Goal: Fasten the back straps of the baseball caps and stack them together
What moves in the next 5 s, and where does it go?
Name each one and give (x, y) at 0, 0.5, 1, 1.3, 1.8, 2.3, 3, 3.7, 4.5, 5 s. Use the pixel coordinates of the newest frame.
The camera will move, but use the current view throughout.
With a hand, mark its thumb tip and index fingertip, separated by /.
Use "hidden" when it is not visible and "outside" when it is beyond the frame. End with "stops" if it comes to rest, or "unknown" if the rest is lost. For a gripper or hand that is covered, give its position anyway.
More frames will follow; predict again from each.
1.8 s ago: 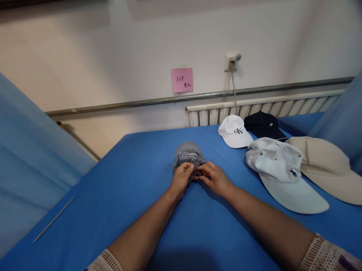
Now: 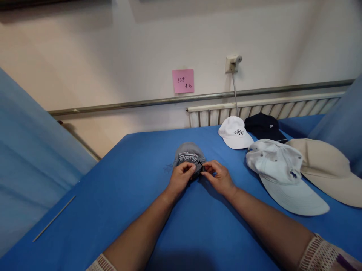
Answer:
left hand: (197, 166)/(196, 170) (199, 171)/(197, 175) (199, 174)/(197, 178) (200, 174)/(199, 173) (202, 177)/(203, 169) (200, 176)/(199, 171) (200, 173)/(198, 170) (199, 171)/(197, 173) (200, 170)/(196, 173) (200, 172)/(202, 173)
right hand: (203, 173)/(202, 168) (202, 175)/(200, 169) (200, 178)/(198, 173) (201, 178)/(200, 173) (203, 173)/(203, 171) (206, 169)/(208, 172) (206, 173)/(202, 163) (203, 173)/(199, 168) stops

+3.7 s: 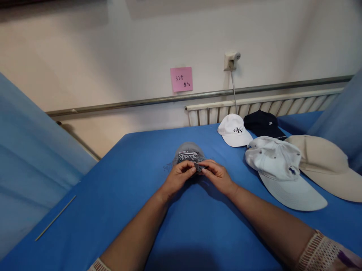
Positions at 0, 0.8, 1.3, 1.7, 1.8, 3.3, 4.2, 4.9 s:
right hand: (202, 171)/(198, 166) (202, 172)/(199, 168) (201, 174)/(198, 169) (203, 172)/(200, 167) (203, 172)/(200, 167) (203, 172)/(202, 167) (201, 177)/(202, 169) (203, 171)/(204, 172)

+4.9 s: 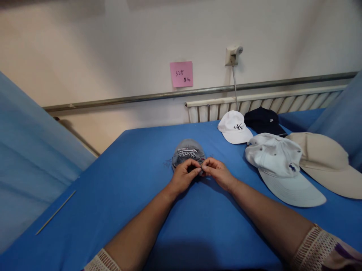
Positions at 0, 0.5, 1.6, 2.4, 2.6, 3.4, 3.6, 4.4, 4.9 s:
gray baseball cap with "Always" lettering: (188, 154) (189, 155) (189, 155) (191, 159) (191, 158) (191, 160) (190, 160) (191, 161) (189, 175)
left hand: (202, 169)/(200, 168) (201, 174)/(200, 168) (203, 171)/(205, 167) (204, 179)/(209, 180) (195, 168)/(198, 166) (189, 174)/(190, 173) (188, 173)/(189, 171) (188, 173)/(188, 172) (180, 159)/(181, 156)
right hand: (203, 167)/(203, 168) (202, 164)/(203, 168) (205, 160)/(207, 164) (209, 158)/(210, 162) (204, 164)/(206, 167) (204, 168)/(204, 168) (204, 168)/(204, 169) (205, 165)/(206, 165) (214, 157)/(214, 155)

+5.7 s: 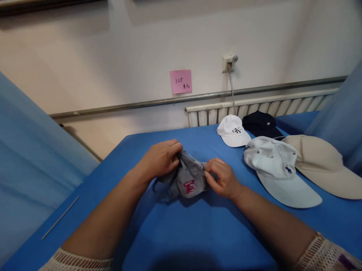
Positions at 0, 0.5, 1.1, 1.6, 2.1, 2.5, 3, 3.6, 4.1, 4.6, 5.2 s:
gray baseball cap with "Always" lettering: (184, 177) (191, 177) (181, 178) (182, 177) (192, 187) (201, 189) (205, 186) (208, 193) (208, 193) (209, 194) (206, 191)
left hand: (176, 160)/(180, 159) (172, 159)/(176, 156) (166, 154)/(165, 152) (162, 156)/(159, 155) (183, 162)/(183, 159) (186, 164)/(186, 158) (185, 168)/(185, 169) (193, 170)/(194, 169) (194, 180)/(197, 180) (193, 180)/(196, 181) (188, 173)/(187, 170)
right hand: (206, 177)/(204, 178) (204, 169)/(207, 162) (202, 173)/(205, 170) (199, 172)/(199, 167) (204, 171)/(205, 161) (206, 168)/(204, 166) (206, 168)/(206, 165) (208, 165)/(207, 168) (204, 170)/(204, 170) (205, 169)/(204, 169) (206, 167)/(206, 168)

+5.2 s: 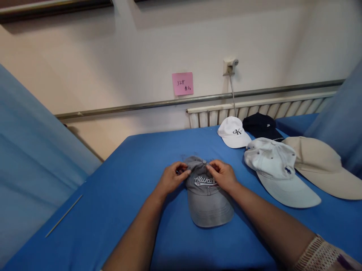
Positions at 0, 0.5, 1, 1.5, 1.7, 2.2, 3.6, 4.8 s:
gray baseball cap with "Always" lettering: (207, 190) (206, 193) (207, 194) (205, 199) (205, 196) (206, 187) (222, 157) (223, 158)
left hand: (190, 173)/(188, 170) (191, 165)/(193, 163) (197, 175)/(197, 172) (196, 177)/(197, 175) (195, 171)/(194, 169) (203, 155)/(202, 154) (222, 135)/(218, 133) (214, 178)/(215, 181)
right hand: (208, 167)/(208, 168) (207, 167)/(206, 168) (209, 166)/(206, 168) (206, 177)/(204, 177) (211, 163)/(210, 164) (221, 160)/(217, 158) (242, 171)/(237, 170) (233, 189)/(228, 190)

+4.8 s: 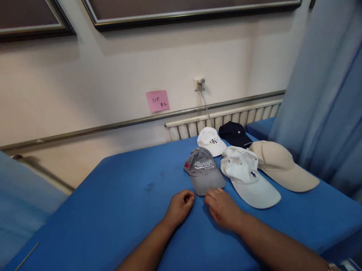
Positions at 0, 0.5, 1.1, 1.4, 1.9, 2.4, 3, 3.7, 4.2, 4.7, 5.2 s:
gray baseball cap with "Always" lettering: (204, 170) (204, 170) (204, 170) (204, 170) (204, 170) (204, 170) (197, 177) (167, 193) (190, 186) stops
left hand: (193, 196)/(195, 199) (191, 204)/(195, 205) (165, 166)/(144, 149) (156, 161)/(138, 145) (161, 163)/(146, 146) (162, 164)/(149, 147) (170, 191)/(172, 183) (161, 179)/(165, 179) (165, 181)/(171, 180) (178, 193)/(181, 183) (180, 192)/(181, 186)
right hand: (211, 206)/(207, 207) (197, 220)/(190, 224) (197, 159)/(208, 133) (209, 150)/(215, 128) (207, 151)/(210, 132) (205, 152)/(207, 135) (200, 164)/(199, 160) (178, 187)/(171, 177) (184, 194)/(175, 189) (186, 188)/(183, 186) (182, 187)/(183, 184)

